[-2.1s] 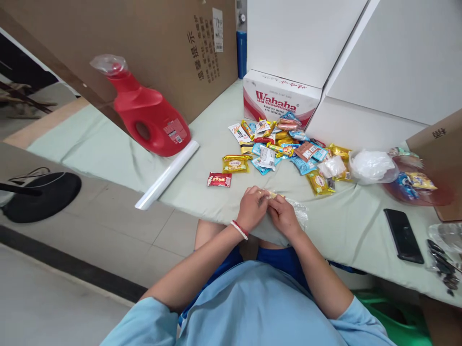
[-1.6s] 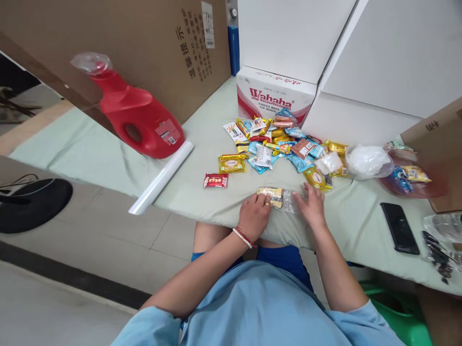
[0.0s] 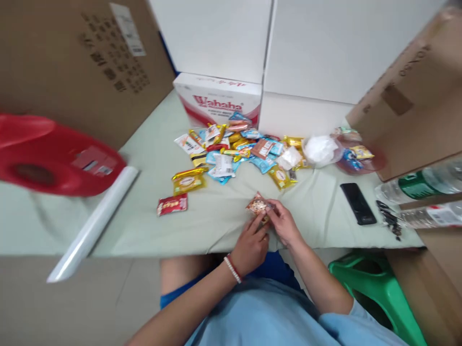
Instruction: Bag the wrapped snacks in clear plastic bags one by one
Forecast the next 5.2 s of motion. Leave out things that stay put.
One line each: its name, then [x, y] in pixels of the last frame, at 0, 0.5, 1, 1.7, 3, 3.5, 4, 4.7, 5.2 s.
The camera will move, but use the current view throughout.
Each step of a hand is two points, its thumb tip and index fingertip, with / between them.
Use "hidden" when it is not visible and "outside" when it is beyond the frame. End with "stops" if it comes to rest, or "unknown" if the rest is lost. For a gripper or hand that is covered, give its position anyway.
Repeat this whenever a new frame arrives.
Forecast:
snack packet in clear wrap: [258, 207] [369, 146] hidden hidden hidden hidden hidden hidden hidden
clear plastic sheet: [290, 158] [290, 158] [290, 158] [290, 158] [256, 228] [256, 223] [236, 216] [250, 224] [248, 221]
left hand: [267, 239]/[270, 240] [223, 225]/[227, 220] [222, 224]/[228, 220] [222, 224]/[227, 220] [247, 224]/[249, 224] [240, 220]/[237, 225] [214, 214]/[209, 219] [227, 223]/[223, 225] [208, 215]/[201, 216]
right hand: [266, 206]/[264, 202] [374, 150]/[375, 146] [348, 135]/[351, 136] [339, 137]/[335, 133] [255, 225]/[257, 222] [268, 217]/[267, 203] [259, 235]/[252, 237] [263, 220]/[263, 220] [281, 215]/[281, 215]

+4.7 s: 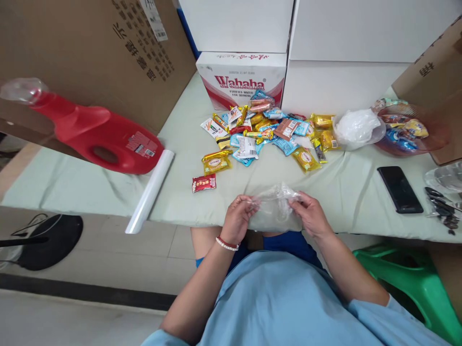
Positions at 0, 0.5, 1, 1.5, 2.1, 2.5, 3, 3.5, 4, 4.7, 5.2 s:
clear plastic sheet: [273, 205] [272, 202] [269, 199] [274, 191] [270, 193] [283, 180] [275, 183] [264, 190] [272, 194] [282, 209] [278, 204]
left hand: [253, 201]/[249, 202] [235, 192]/[229, 194] [239, 196]/[234, 197] [224, 185]/[219, 189] [232, 183]/[244, 186] [264, 187]/[274, 192] [255, 193]/[247, 195] [231, 190]/[223, 193] [248, 200]/[252, 198] [253, 208]/[250, 190] [254, 219]/[249, 189]
right hand: [288, 199]/[287, 201] [307, 195]/[306, 196] [296, 185]/[299, 178] [286, 218]/[286, 218] [280, 203]/[278, 204] [299, 199]/[297, 205] [302, 196]/[302, 200] [285, 201]/[285, 204] [295, 202]/[293, 205] [314, 203]/[317, 195] [304, 172]/[306, 171]

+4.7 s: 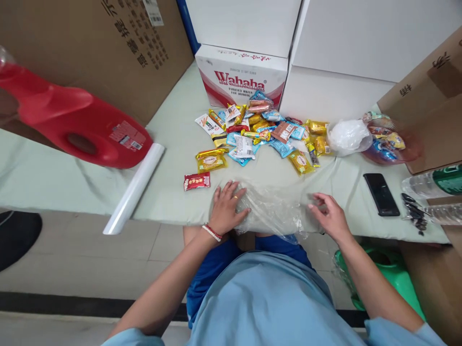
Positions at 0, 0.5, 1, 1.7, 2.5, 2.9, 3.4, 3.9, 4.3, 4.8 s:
clear plastic sheet: [276, 210] [272, 205] [276, 204] [269, 197] [261, 203] stops
bunch of yellow snack sticks: hidden hidden hidden hidden hidden [253, 123] [258, 128] [235, 114] [260, 153] [269, 195]
left hand: [248, 208]/[246, 190] [249, 220]/[245, 188] [246, 216]/[241, 186] [245, 186]/[246, 178] [250, 202]/[243, 180] [249, 202]/[243, 180] unknown
right hand: [309, 205]/[311, 197] [300, 174]/[301, 173] [254, 207]/[249, 204] [243, 218]/[234, 208] [260, 140]/[258, 131] [252, 131]/[256, 129] [261, 139]/[266, 135] [226, 120]/[235, 112] [254, 167]/[256, 161] [267, 188]/[274, 188]

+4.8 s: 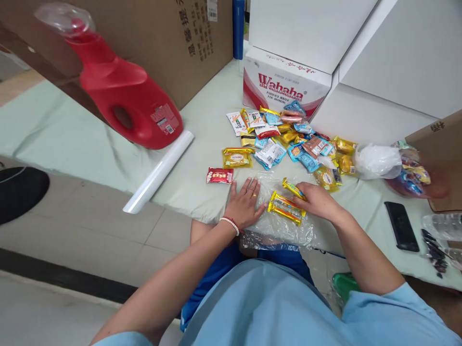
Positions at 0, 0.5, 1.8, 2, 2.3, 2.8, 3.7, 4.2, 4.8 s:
clear plastic sheet: [278, 213] [278, 213] [278, 213] [278, 213] [279, 211] [280, 196] [285, 197] [281, 201] [279, 209]
bunch of yellow snack sticks: [287, 205] [278, 205] [283, 203] [284, 202] [284, 202] [284, 202] [287, 202] [278, 201] [278, 209]
left hand: [266, 204]/[261, 184] [266, 204]/[262, 183] [258, 200]/[262, 184] [249, 204]/[260, 193] [240, 231]/[260, 219] [246, 198]/[243, 196] [280, 204]/[284, 201] [271, 199]/[261, 183] [255, 207]/[261, 212]
right hand: [290, 197]/[296, 198] [278, 215]/[283, 197] [299, 215]/[294, 201] [305, 250]/[301, 229] [313, 238]/[306, 238] [305, 192]/[305, 196] [282, 181]/[281, 180] [283, 213]/[273, 215] [284, 216]/[278, 212]

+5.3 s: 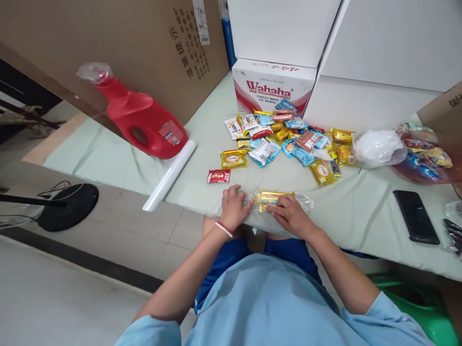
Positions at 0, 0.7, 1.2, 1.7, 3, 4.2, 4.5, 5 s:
clear plastic sheet: [277, 201] [286, 198] [276, 196] [272, 194] [423, 155] [435, 155] stops
bunch of yellow snack sticks: [274, 201] [280, 197] [276, 196] [272, 194] [423, 155] [435, 155] stops
clear plastic sheet: [322, 154] [322, 154] [322, 154] [322, 154] [322, 154] [322, 154] [317, 158] [286, 202]
left hand: [249, 201]/[246, 197] [273, 213]/[281, 199] [276, 211]/[283, 201] [267, 196]/[263, 188] [269, 204]/[273, 197] [268, 204]/[272, 199] [266, 203]/[268, 202] [285, 209]/[278, 212]
right hand: [273, 212]/[264, 210] [308, 197]/[312, 187] [289, 193]/[288, 196] [281, 193]/[278, 195] [428, 158]/[431, 158] [346, 142]/[343, 138] [313, 156]/[311, 159] [300, 206]/[301, 208]

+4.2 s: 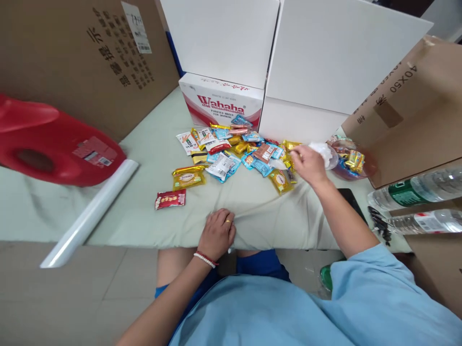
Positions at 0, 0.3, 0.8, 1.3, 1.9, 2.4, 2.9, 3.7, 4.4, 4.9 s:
clear plastic sheet: [279, 164] [275, 170] [250, 217] [255, 220] [257, 230] [264, 229] [258, 226] [244, 233] [243, 225] [241, 222]
left hand: [231, 223]/[236, 216] [228, 222]/[231, 220] [247, 226]/[242, 230] [248, 234]/[244, 238] [258, 242]/[247, 223] [253, 231]/[250, 234] [235, 218]/[228, 221] [235, 223]/[229, 228] [214, 211]/[225, 223] [221, 214]/[218, 222]
right hand: [294, 154]/[292, 151] [270, 168]/[269, 171] [261, 220]/[263, 221] [264, 213]/[266, 211] [264, 213]/[265, 214] [268, 210]/[271, 210] [268, 218]/[269, 219] [245, 217]/[242, 217] [242, 227]/[241, 229] [251, 222]/[254, 224]

